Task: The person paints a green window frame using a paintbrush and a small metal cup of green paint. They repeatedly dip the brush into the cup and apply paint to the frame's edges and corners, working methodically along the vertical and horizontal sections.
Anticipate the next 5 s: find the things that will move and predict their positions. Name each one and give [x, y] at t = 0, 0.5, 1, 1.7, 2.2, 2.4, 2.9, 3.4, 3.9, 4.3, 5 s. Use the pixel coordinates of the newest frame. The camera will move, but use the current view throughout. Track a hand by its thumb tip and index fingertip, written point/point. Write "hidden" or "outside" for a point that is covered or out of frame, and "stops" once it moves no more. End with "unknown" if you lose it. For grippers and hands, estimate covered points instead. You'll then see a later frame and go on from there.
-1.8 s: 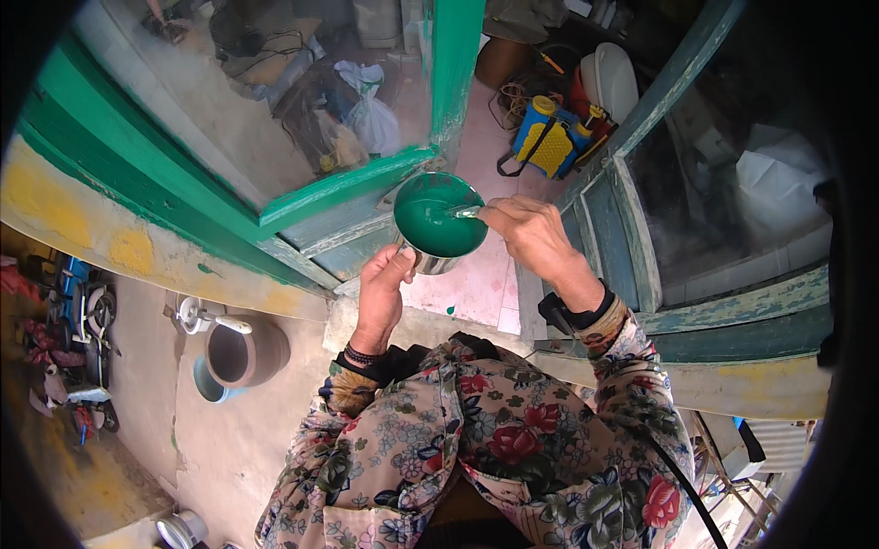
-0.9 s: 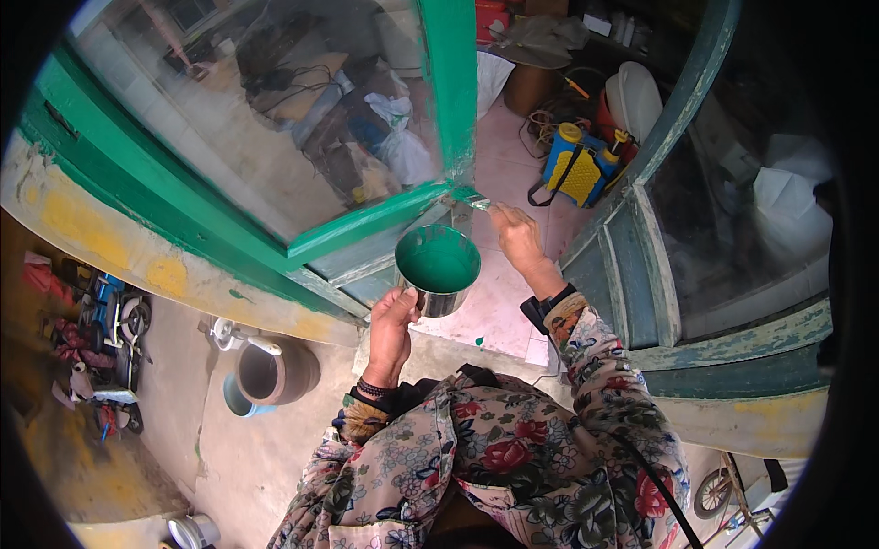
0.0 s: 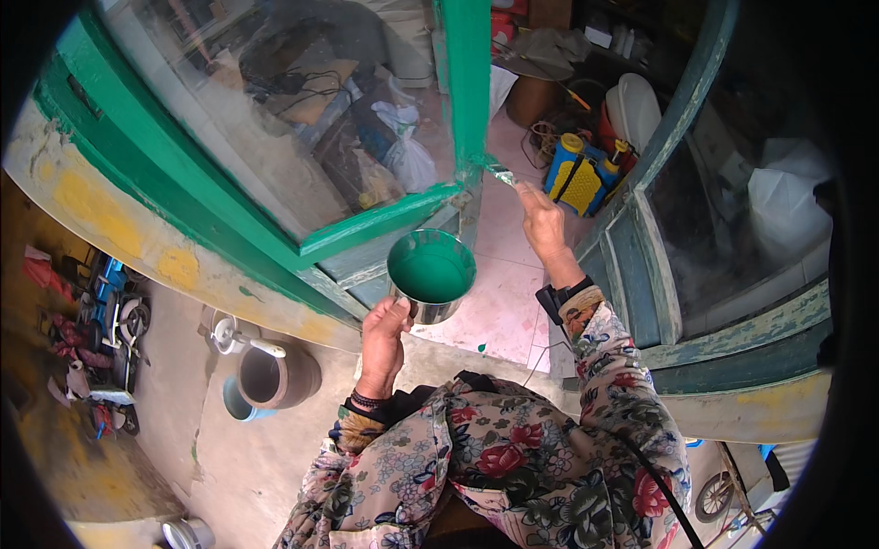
metal cup of green paint: [431, 274] [429, 272] [430, 271] [418, 272] [414, 283] [411, 284] [405, 284] [406, 282] [420, 277] [426, 275] [418, 269]
paintbrush: [501, 174] [510, 147] [495, 171] [491, 69] [484, 187] [490, 159] [479, 155] [474, 166] [474, 197] [499, 194] [476, 190]
left hand: [403, 299]/[403, 320] [398, 297]/[399, 320] [400, 301]/[401, 322] [391, 304]/[393, 323] [390, 311]/[392, 329] [388, 313]/[389, 332] [384, 314]/[385, 331] [384, 314]/[386, 331] [393, 307]/[396, 326] [394, 305]/[396, 326] [379, 290]/[372, 309]
right hand: [530, 198]/[521, 176] [525, 190]/[525, 174] [517, 187]/[512, 170] [525, 124]/[508, 96] [496, 192]/[495, 180] [505, 177]/[501, 165] [493, 190]/[486, 176] [488, 193]/[482, 182] [487, 216]/[486, 196] [512, 219]/[509, 209] [477, 216]/[485, 201]

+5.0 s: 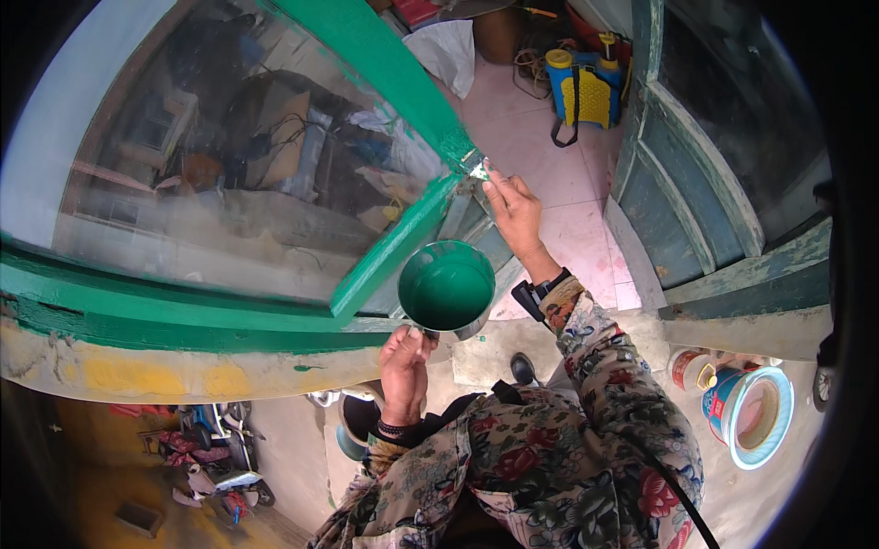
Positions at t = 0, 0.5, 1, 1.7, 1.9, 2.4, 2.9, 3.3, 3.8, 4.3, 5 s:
metal cup of green paint: [446, 288] [444, 287] [443, 292] [430, 299] [429, 297] [424, 300] [417, 304] [415, 307] [413, 308] stops
paintbrush: [475, 167] [484, 183] [498, 178] [483, 186] [469, 149] [483, 174] [475, 166] [473, 174] [473, 160] [466, 152] [450, 145]
left hand: [414, 329]/[415, 350] [409, 327]/[411, 349] [408, 331]/[408, 353] [398, 339]/[400, 359] [398, 339]/[402, 359] [394, 341]/[400, 360] [391, 342]/[397, 360] stops
right hand: [490, 195]/[491, 175] [496, 192]/[497, 182] [503, 186]/[505, 177] [491, 186]/[492, 176] [487, 177]/[488, 166] [493, 173]/[496, 165] [485, 177]/[486, 163] [494, 194]/[474, 170] [492, 189]/[474, 159] [489, 187]/[474, 163] [481, 168]/[459, 148]

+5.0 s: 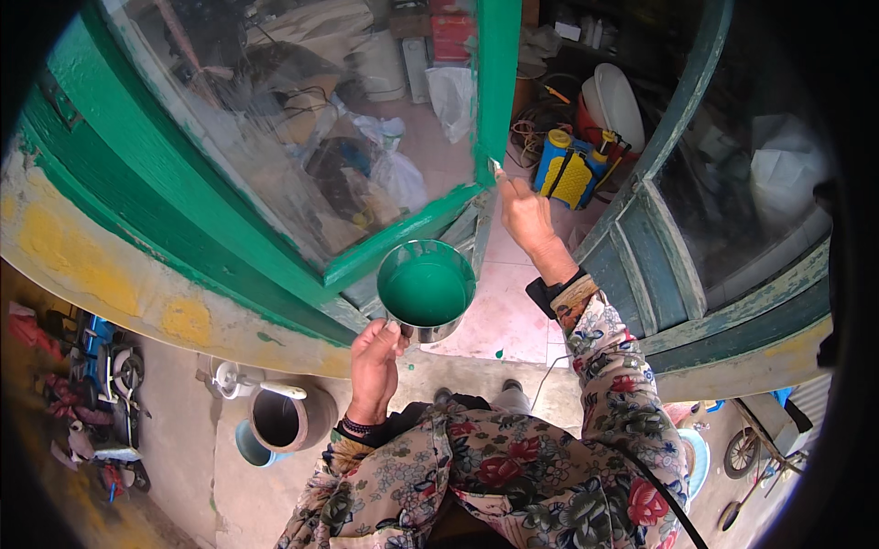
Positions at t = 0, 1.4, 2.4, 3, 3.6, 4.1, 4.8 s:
metal cup of green paint: [426, 288] [448, 272] [437, 268] [452, 282] [471, 299] [471, 287] [483, 264]
paintbrush: [494, 167] [499, 138] [521, 126] [528, 215] [486, 287] [489, 283] [507, 255]
left hand: [391, 323]/[393, 343] [411, 305]/[411, 327] [401, 301]/[400, 324] [420, 313]/[419, 332] [445, 334]/[442, 352] [448, 319]/[447, 337] [459, 293]/[458, 311]
right hand: [511, 196]/[501, 173] [516, 183]/[513, 158] [539, 166]/[533, 144] [545, 238]/[546, 224] [512, 301]/[504, 292] [517, 296]/[506, 283] [526, 264]/[523, 259]

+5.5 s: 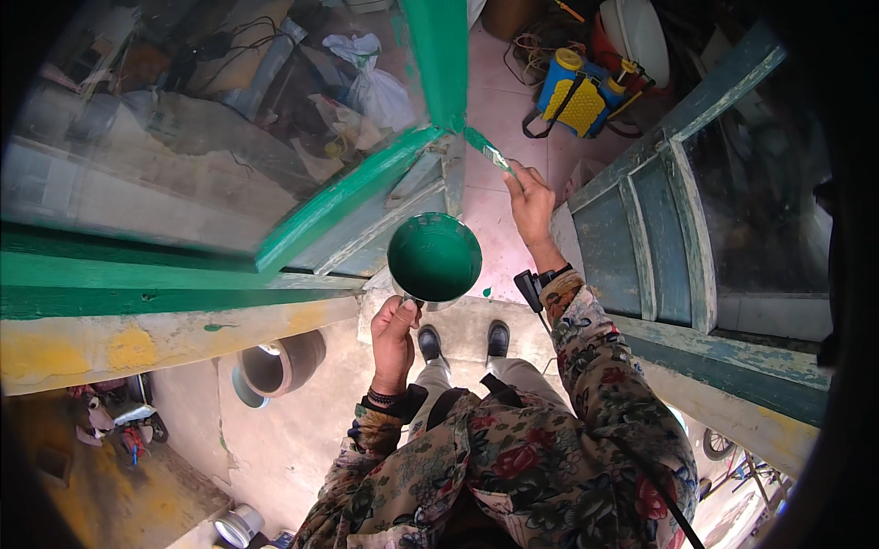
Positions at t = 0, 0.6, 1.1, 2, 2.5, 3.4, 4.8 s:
metal cup of green paint: [434, 259] [436, 266] [437, 271] [429, 288] [423, 294] [429, 298] [429, 299]
paintbrush: [496, 158] [493, 146] [483, 135] [459, 187] [461, 191] [462, 175] [470, 130]
left hand: [408, 302]/[409, 321] [414, 312]/[416, 329] [414, 318]/[420, 337] [410, 333]/[413, 350] [407, 339]/[410, 356] [408, 343]/[414, 360] [409, 346]/[414, 362]
right hand: [505, 173]/[511, 159] [506, 172]/[509, 157] [504, 156]/[504, 140] [471, 217]/[465, 192] [473, 203]/[473, 186] [467, 205]/[465, 182] [495, 132]/[486, 129]

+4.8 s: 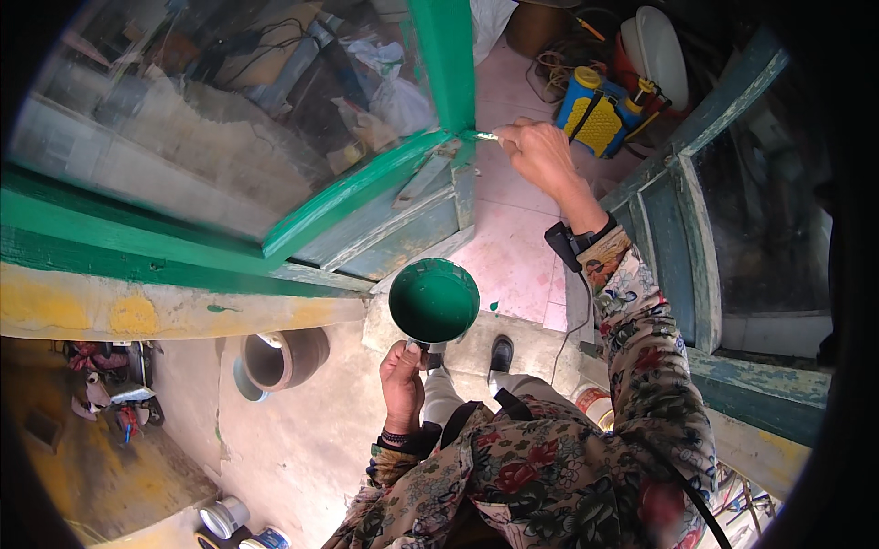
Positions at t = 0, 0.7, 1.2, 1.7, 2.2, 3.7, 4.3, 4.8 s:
metal cup of green paint: [434, 301] [428, 307] [433, 307] [428, 299] [408, 303] [383, 301] [407, 289] [406, 280]
paintbrush: [485, 136] [488, 163] [485, 164] [455, 168] [473, 199] [490, 204] [515, 167] [513, 173]
flat metal door latch bar: [426, 174] [426, 174] [426, 174] [426, 174] [426, 174] [447, 196] [471, 175] [468, 173]
left hand: [410, 345]/[415, 363] [406, 350]/[410, 367] [410, 349]/[416, 366] [409, 347]/[412, 362] [386, 348]/[392, 364] [356, 341]/[358, 359] [381, 332]/[383, 348] [382, 323]/[385, 340]
right hand: [509, 139]/[500, 136] [504, 177]/[501, 168] [505, 172]/[505, 162] [479, 177]/[477, 163] [486, 222]/[478, 209] [484, 224]/[474, 213] [510, 193]/[501, 189] [498, 200]/[496, 192]

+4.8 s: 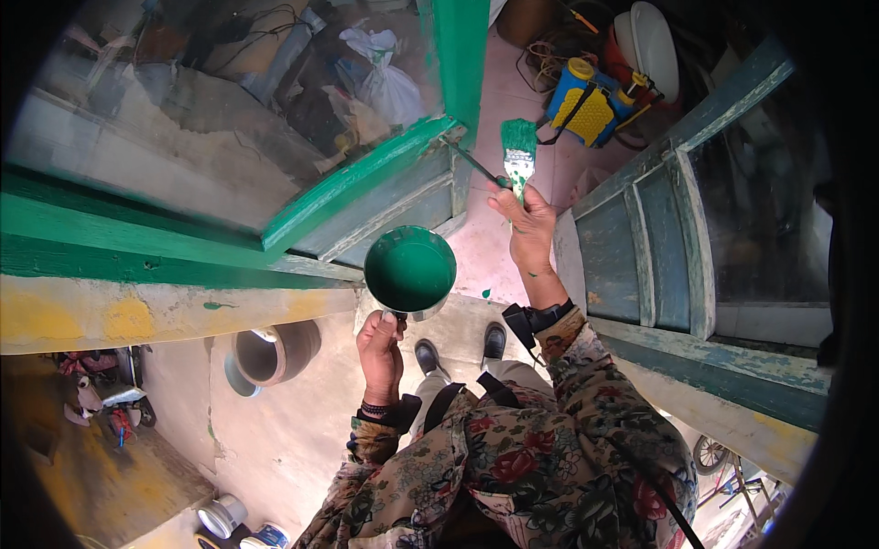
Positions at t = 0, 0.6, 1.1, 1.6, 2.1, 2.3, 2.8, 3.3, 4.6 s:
metal cup of green paint: [411, 270] [423, 260] [429, 237] [456, 226] [474, 219] stops
paintbrush: [519, 163] [511, 183] [512, 185] [520, 185] [522, 183] [521, 184] [517, 156] [492, 129] [495, 175]
left hand: [388, 315]/[391, 332] [402, 304]/[404, 321] [406, 277]/[408, 297] [433, 261]/[432, 279] [449, 255]/[449, 272] [457, 251]/[457, 267] [454, 253]/[454, 272] stops
right hand: [505, 190]/[502, 182] [499, 204]/[492, 196] [503, 204]/[495, 203] [511, 207]/[503, 209] [515, 206]/[509, 208] [514, 207]/[509, 208] [526, 169]/[527, 160] [511, 140]/[512, 126] [505, 169]/[510, 164]

